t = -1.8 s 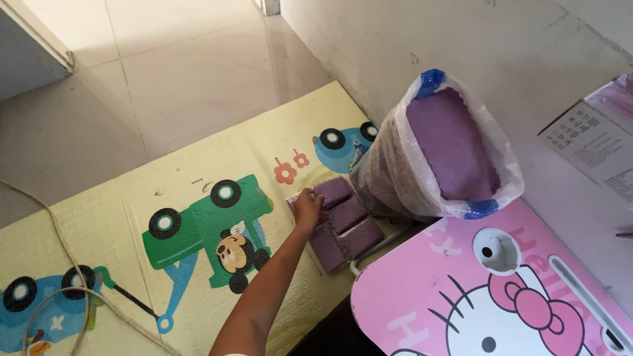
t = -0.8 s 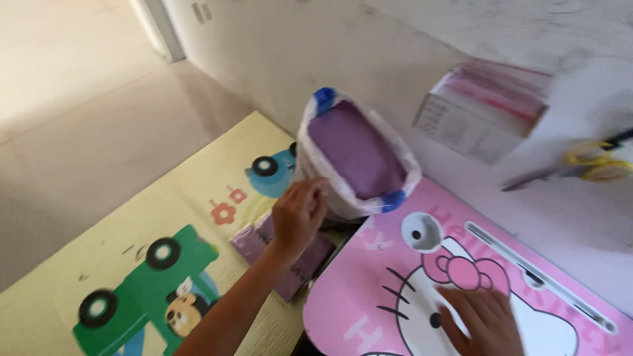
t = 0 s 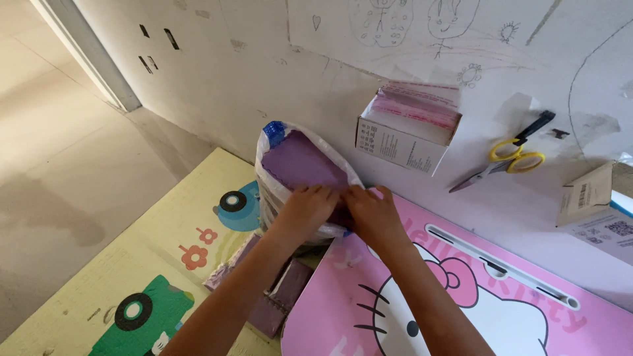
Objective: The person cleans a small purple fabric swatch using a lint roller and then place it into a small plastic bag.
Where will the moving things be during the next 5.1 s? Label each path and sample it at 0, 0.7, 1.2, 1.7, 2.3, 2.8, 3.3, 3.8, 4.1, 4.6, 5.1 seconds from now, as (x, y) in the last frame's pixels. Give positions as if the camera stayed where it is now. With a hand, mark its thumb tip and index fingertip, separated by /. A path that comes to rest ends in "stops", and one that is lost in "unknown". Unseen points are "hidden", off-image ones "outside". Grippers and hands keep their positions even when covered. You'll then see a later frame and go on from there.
purple and grey fabric swatch: (307, 168) (470, 325) outside outside outside outside outside outside outside stops
blue lint roller: hidden outside outside outside outside outside outside (466, 310) outside outside outside
left hand: (328, 201)/(329, 198) (410, 278)/(424, 262) (454, 328)/(469, 300) (449, 337)/(460, 311) (441, 324)/(449, 299) (440, 321)/(453, 296) (445, 324)/(454, 297) (420, 289)/(437, 269) (437, 314)/(442, 295) stops
right hand: (346, 214)/(346, 198) (504, 306)/(518, 293) (517, 346)/(524, 325) (574, 332)/(585, 322) outside outside outside (480, 352)/(472, 324) outside outside outside

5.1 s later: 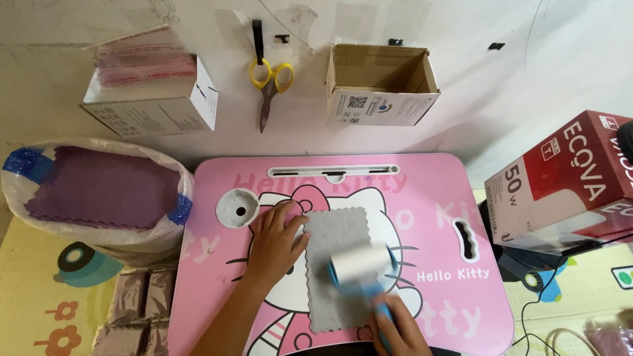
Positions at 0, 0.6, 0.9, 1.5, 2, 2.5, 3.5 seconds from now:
blue lint roller: (365, 274) (338, 299) (353, 307) (341, 264) (339, 253) (367, 309) (383, 318)
left hand: (308, 234)/(305, 219) (305, 229)/(302, 217) (307, 234)/(301, 220) (293, 229)/(296, 217) (293, 229)/(299, 213) (302, 233)/(302, 222) (304, 234)/(297, 226)
right hand: (381, 312)/(371, 300) (380, 317)/(366, 318) (391, 330)/(384, 337) (361, 300)/(349, 293) (359, 288)/(347, 280) (370, 335)/(367, 328) (403, 346)/(393, 343)

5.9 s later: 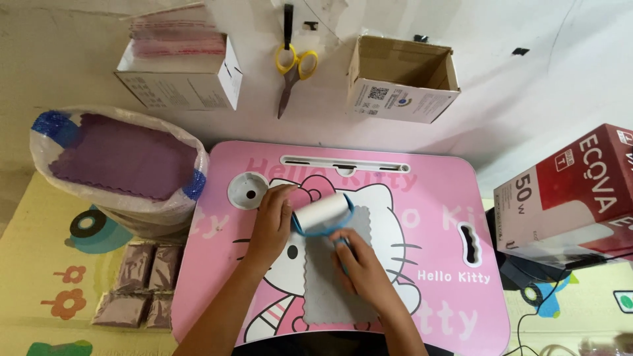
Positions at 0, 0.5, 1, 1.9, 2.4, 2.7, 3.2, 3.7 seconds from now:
blue lint roller: (325, 220) (365, 305) (358, 246) (376, 322) (322, 288) (324, 264) (326, 227) (356, 297)
left hand: (290, 203)/(296, 187) (311, 219)/(311, 208) (311, 219)/(309, 208) (311, 220)/(307, 211) (310, 222)/(305, 213) (311, 219)/(307, 213) (299, 205)/(303, 195) (307, 219)/(307, 212)
right hand: (339, 244)/(328, 239) (379, 346)/(375, 341) (364, 284)/(356, 272) (414, 343)/(397, 349) (357, 310)/(342, 315) unknown

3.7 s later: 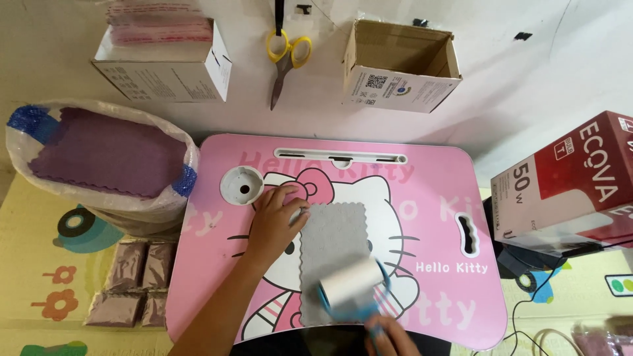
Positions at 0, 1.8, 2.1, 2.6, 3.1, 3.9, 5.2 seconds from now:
purple and grey fabric swatch: (334, 259) (344, 244) (344, 225) (333, 214) (341, 226) (340, 250) (349, 268)
blue lint roller: (357, 293) (535, 182) (491, 39) (398, 36) (429, 47) stops
left hand: (307, 215)/(307, 208) (332, 241)/(330, 218) (327, 232)/(326, 207) (320, 222)/(319, 202) (317, 204)/(315, 182) (316, 200)/(313, 194) (309, 299)/(321, 285)
right hand: (376, 331)/(366, 322) (552, 250)/(556, 234) (531, 111)/(539, 64) (453, 37)/(432, 39) (400, 199)/(383, 186) (364, 203)/(365, 195) (377, 313)/(377, 305)

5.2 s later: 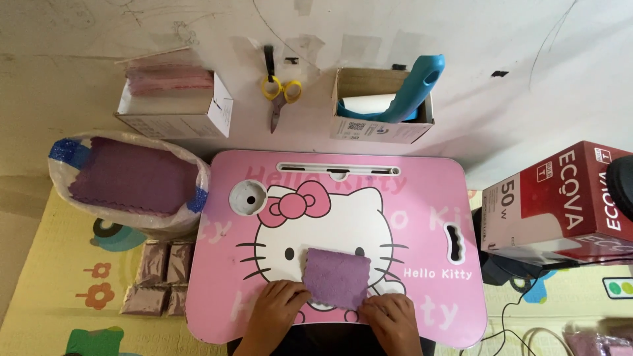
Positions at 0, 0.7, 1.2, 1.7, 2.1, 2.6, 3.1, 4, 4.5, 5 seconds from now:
purple and grey fabric swatch: (336, 278) (333, 276) (341, 251) (340, 255) (339, 245) (336, 248) stops
blue lint roller: (394, 101) (394, 101) (394, 101) (394, 101) (367, 92) (444, 112) (377, 282) (360, 274) (356, 235) (374, 280)
left hand: (299, 305)/(309, 294) (297, 296)/(301, 288) (306, 243)/(313, 223) (321, 265)/(313, 228) (320, 258)/(312, 223) (316, 260)/(309, 224) stops
right hand: (362, 318)/(362, 311) (353, 323)/(350, 308) (322, 305)/(321, 282) (370, 198)/(348, 178) (421, 81)/(408, 95) (494, 180)/(530, 163) (407, 315)/(395, 305) (380, 312)/(371, 297) (358, 274)/(355, 255) (405, 311)/(391, 300)

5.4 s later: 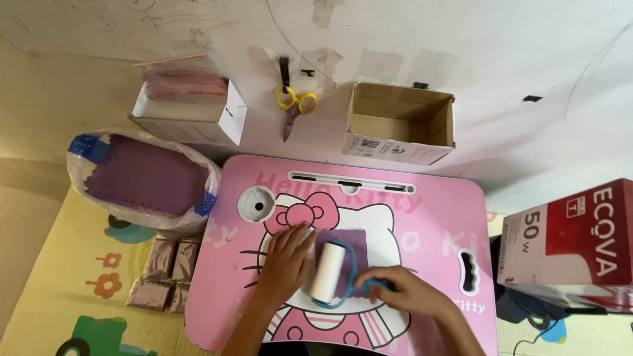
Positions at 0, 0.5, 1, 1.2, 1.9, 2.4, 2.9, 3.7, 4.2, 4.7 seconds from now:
purple and grey fabric swatch: (344, 263) (343, 260) (342, 259) (342, 263) (338, 262) (336, 259) (335, 265) (338, 260) (337, 261) (331, 264)
blue lint roller: (336, 275) (372, 303) (346, 233) (353, 245) (363, 241) (377, 306) (330, 238) (326, 280) (367, 307) (332, 232)
left hand: (307, 256)/(315, 229) (320, 262)/(322, 232) (317, 258)/(308, 218) (318, 261)/(313, 218) (313, 258)/(318, 234) (313, 256)/(315, 230) (294, 250)/(300, 222) (303, 255)/(313, 231) (314, 261)/(313, 231) (296, 250)/(299, 224)
right hand: (378, 292)/(355, 288) (398, 336)/(389, 328) (363, 267)/(352, 248) (372, 283)/(360, 265) (368, 283)/(364, 262) (397, 343)/(391, 334) (348, 265)/(338, 256) (362, 296)/(345, 292) (392, 348)/(381, 336) (345, 262)/(337, 250)

